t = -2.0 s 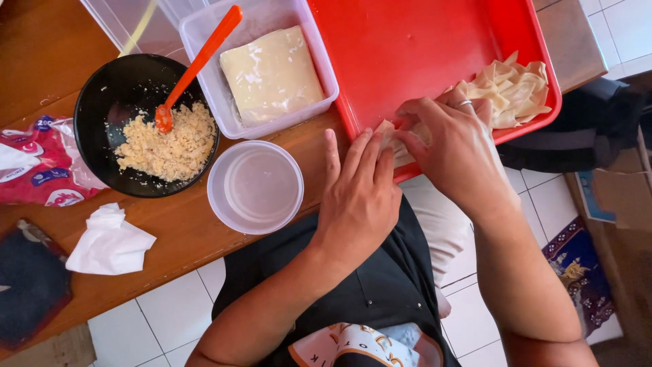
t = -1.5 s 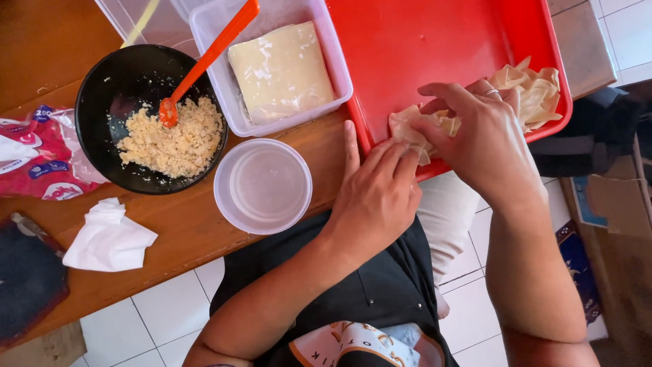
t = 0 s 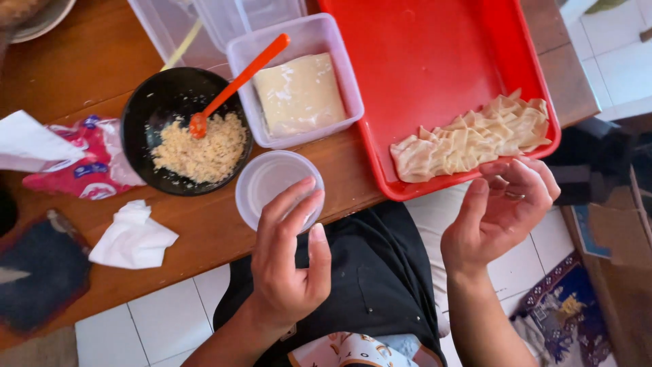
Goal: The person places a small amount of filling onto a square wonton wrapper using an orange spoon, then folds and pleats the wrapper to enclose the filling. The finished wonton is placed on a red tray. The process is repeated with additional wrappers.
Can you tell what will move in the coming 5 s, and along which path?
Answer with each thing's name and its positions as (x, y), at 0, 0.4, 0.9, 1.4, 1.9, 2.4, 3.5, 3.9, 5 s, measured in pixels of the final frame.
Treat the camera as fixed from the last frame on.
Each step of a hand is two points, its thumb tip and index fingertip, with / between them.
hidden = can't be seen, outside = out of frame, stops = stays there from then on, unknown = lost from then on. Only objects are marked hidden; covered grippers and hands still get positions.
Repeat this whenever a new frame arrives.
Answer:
orange long-handled spoon: (238, 84) (238, 84) (238, 84) (238, 84) (238, 84) (238, 84) (238, 84) (238, 84) (220, 56)
square wonton wrapper: (298, 95) (298, 95) (298, 95) (298, 95) (298, 95) (298, 95) (295, 93) (295, 0) (109, 219)
left hand: (314, 226)/(316, 196) (263, 237)/(278, 214) (198, 161)/(204, 125) (238, 89)/(242, 53) (236, 73)/(239, 30) (251, 93)/(248, 44) (260, 99)/(249, 45) (205, 73)/(197, 40) outside/(53, 166)
right hand: (485, 179)/(511, 169) (303, 190)/(306, 174) (259, 93)/(259, 62) (276, 90)/(277, 64) (299, 69)/(298, 67) (303, 70)/(301, 70) (305, 80)/(310, 75) outside (175, 91)/(178, 95)

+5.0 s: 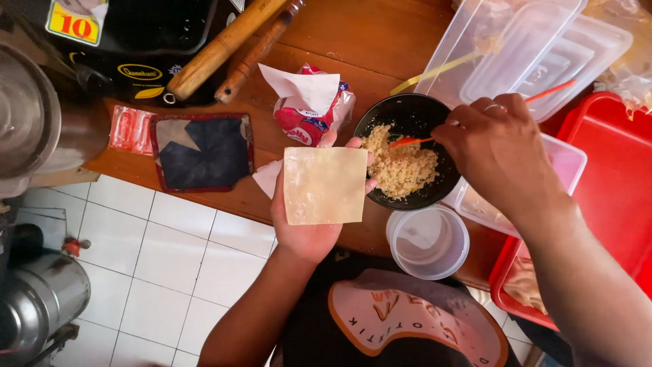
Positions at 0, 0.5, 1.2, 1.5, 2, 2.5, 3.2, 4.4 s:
orange long-handled spoon: (479, 118) (494, 107) (495, 128) (516, 136) (519, 143) (481, 188) (454, 198) (515, 202)
square wonton wrapper: (325, 186) (325, 185) (329, 185) (336, 173) (347, 171) (385, 157) (382, 156) (398, 167)
left hand: (284, 167)/(334, 133) (287, 162)/(337, 127) (297, 163)/(341, 126) (302, 151)/(349, 115) (307, 152)/(356, 115) (341, 136)/(353, 94) (342, 137)/(389, 95) (346, 160)/(420, 108)
right hand: (444, 134)/(440, 136) (451, 123)/(437, 123) (451, 140)/(439, 133) (458, 140)/(462, 129) (471, 147)/(469, 136) (454, 175)/(430, 169) (433, 198)/(412, 174) (474, 202)/(489, 204)

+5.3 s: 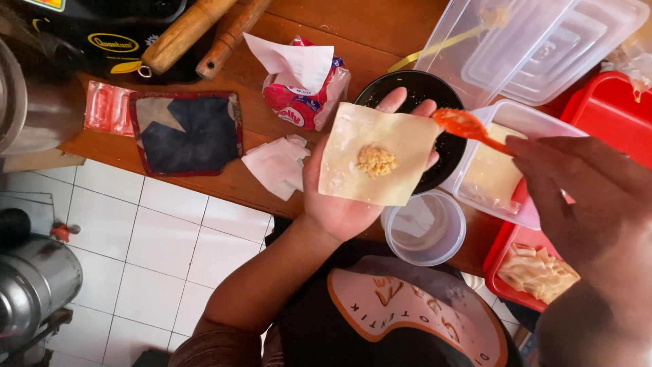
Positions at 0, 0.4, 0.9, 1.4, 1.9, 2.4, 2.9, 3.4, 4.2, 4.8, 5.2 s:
orange long-handled spoon: (530, 161) (486, 157) (481, 109) stops
square wonton wrapper: (376, 155) (356, 161) (380, 171) (386, 178) (421, 202) (423, 195) (409, 179) (415, 185) (417, 189) (417, 219) (421, 213)
left hand: (328, 130)/(404, 94) (309, 140)/(368, 98) (339, 145)/(398, 106) (342, 153)/(403, 113) (389, 167)/(458, 144) (389, 159)/(450, 134) (370, 150)/(428, 111) (379, 148)/(433, 119) (373, 162)/(437, 124) (398, 167)/(437, 173) (393, 162)/(450, 148)
right hand: (517, 157)/(517, 141) (455, 152)/(435, 147) (408, 254)/(416, 227) (448, 245)/(436, 247) (501, 256)/(493, 205) (425, 296)/(426, 252) (408, 274)/(413, 243) (361, 286)/(367, 235) (487, 237)/(484, 223) (424, 191)/(418, 182) (455, 237)/(437, 229)

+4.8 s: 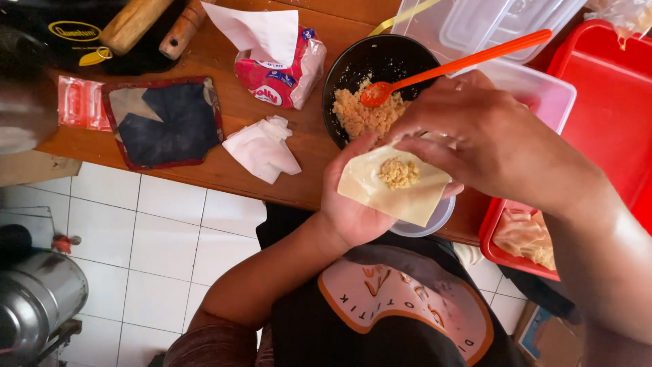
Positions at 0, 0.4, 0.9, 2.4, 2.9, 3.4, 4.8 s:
square wonton wrapper: (396, 181) (401, 176) (406, 177) (414, 170) (432, 168) (450, 157) (532, 150)
left hand: (374, 131)/(413, 132) (369, 127)/(427, 109) (373, 126)/(436, 112) (384, 120)/(446, 105) (436, 190)/(438, 142) (465, 198)/(467, 139) (495, 154)/(486, 146)
right hand: (399, 150)/(393, 142) (436, 196)/(416, 189) (435, 217)/(423, 197) (448, 178)/(437, 170) (474, 162)/(464, 142) (504, 143)/(497, 134) (576, 140)/(521, 108)

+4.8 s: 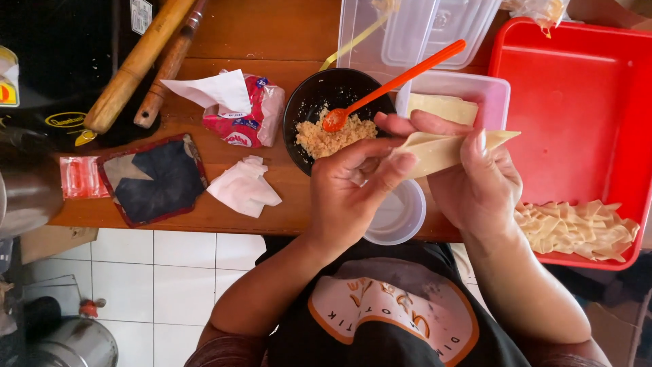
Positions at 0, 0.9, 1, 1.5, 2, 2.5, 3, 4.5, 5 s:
square wonton wrapper: (440, 151) (425, 148) (425, 152) (423, 144) (435, 140) (423, 146) (432, 137) (437, 146) (443, 146)
left hand: (409, 160)/(408, 153) (398, 140)/(405, 136) (394, 139)/(407, 138) (397, 161)/(406, 142) (410, 157)/(415, 139) (400, 149)/(403, 141) (398, 146)/(407, 116) (401, 145)/(404, 132) (413, 160)/(405, 149)
right hand: (471, 136)/(422, 117) (493, 112)/(407, 112) (450, 156)/(407, 103) (437, 131)/(412, 109) (435, 133)/(417, 113) (425, 145)/(411, 127) (421, 134)/(417, 121) (425, 145)/(438, 135) (436, 151)/(419, 140)

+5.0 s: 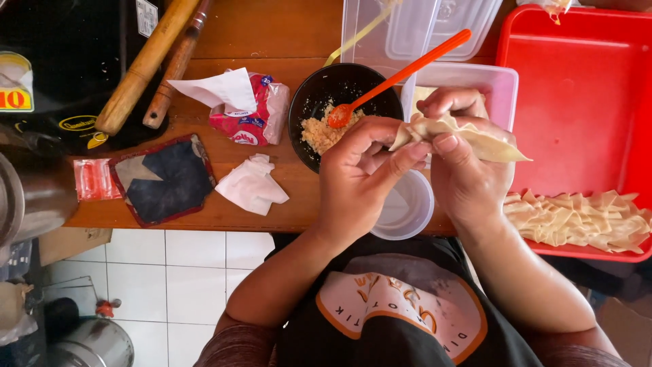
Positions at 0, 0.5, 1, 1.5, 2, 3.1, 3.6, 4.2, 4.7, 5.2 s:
square wonton wrapper: (451, 135) (443, 125) (440, 124) (434, 117) (431, 120) (423, 131) (438, 127) (544, 192) (597, 217) (598, 222)
left hand: (420, 150)/(412, 140) (415, 139)/(411, 119) (416, 137)/(414, 120) (423, 138)/(419, 117) (422, 135)/(419, 118) (434, 140)/(429, 125) (428, 144)/(421, 122) (553, 192)/(542, 181) (598, 222)/(618, 195) (577, 222)/(577, 199)
right hand: (444, 140)/(427, 130) (430, 127)/(437, 126) (447, 121)/(427, 104) (444, 118)/(430, 101) (442, 124)/(439, 118) (455, 115)/(447, 112) (466, 116)/(457, 115) (533, 196)/(532, 186) (581, 209)/(588, 195) (598, 226)/(570, 211)

